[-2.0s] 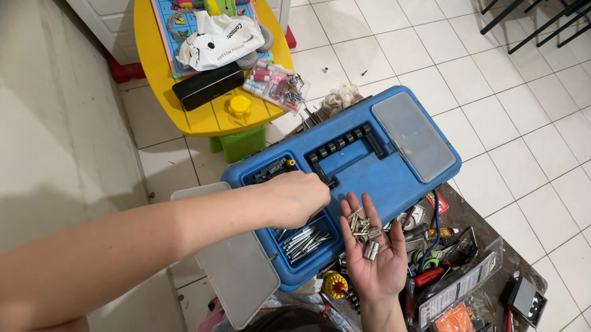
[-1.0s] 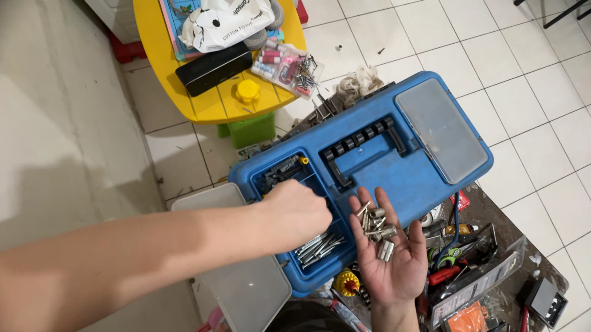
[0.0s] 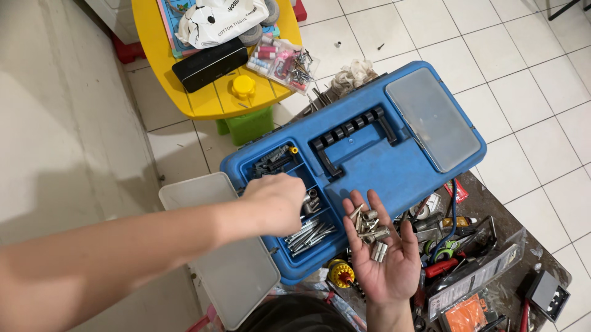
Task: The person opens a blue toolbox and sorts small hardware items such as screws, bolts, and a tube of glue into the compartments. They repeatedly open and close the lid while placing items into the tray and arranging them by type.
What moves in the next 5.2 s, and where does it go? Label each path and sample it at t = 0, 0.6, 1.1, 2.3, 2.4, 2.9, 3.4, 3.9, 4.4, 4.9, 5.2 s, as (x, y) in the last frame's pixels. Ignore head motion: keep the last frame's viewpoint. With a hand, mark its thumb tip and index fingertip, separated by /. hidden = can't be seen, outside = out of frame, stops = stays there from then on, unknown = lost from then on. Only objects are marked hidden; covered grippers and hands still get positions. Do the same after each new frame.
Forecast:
handful of metal screws and sockets: (371, 232) (371, 234) (372, 236) (372, 208) stops
left hand: (285, 220)/(286, 213) (290, 227)/(289, 217) (303, 221)/(304, 221) (302, 211)/(306, 209) (304, 211)/(309, 212) (300, 215)/(305, 210) (303, 210)/(307, 205) (299, 216)/(306, 209) (303, 210)/(306, 207) (299, 211)/(304, 206) (300, 217)/(302, 209)
right hand: (407, 222)/(370, 195) (405, 223)/(368, 198) (408, 224)/(369, 199) (412, 198)/(374, 169) stops

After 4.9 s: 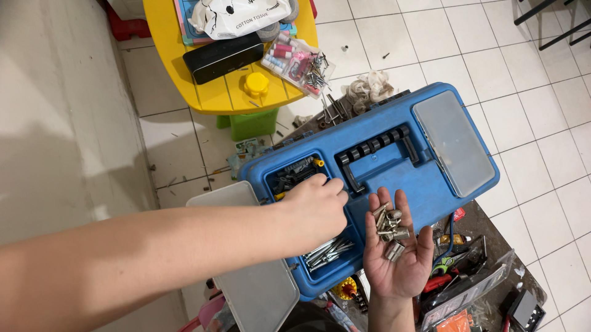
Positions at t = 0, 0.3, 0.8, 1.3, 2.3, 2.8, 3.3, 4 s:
left hand: (317, 231)/(321, 225) (317, 236)/(318, 227) (314, 239)/(317, 232) (312, 233)/(316, 230) (313, 229)/(314, 231) (337, 238)/(340, 228) (332, 237)/(329, 235) (330, 236)/(328, 234)

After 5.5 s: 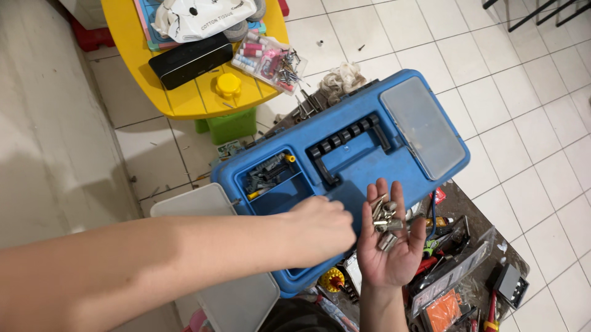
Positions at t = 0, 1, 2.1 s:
blue plastic toolbox: (342, 178) (352, 194) (374, 218)
handful of metal screws and sockets: (386, 221) (374, 295) (383, 316)
left hand: (328, 244)/(329, 240) (317, 246)/(316, 243) (391, 320)/(393, 309)
right hand: (425, 219)/(397, 185) (405, 287)/(376, 258) (404, 299)/(379, 277)

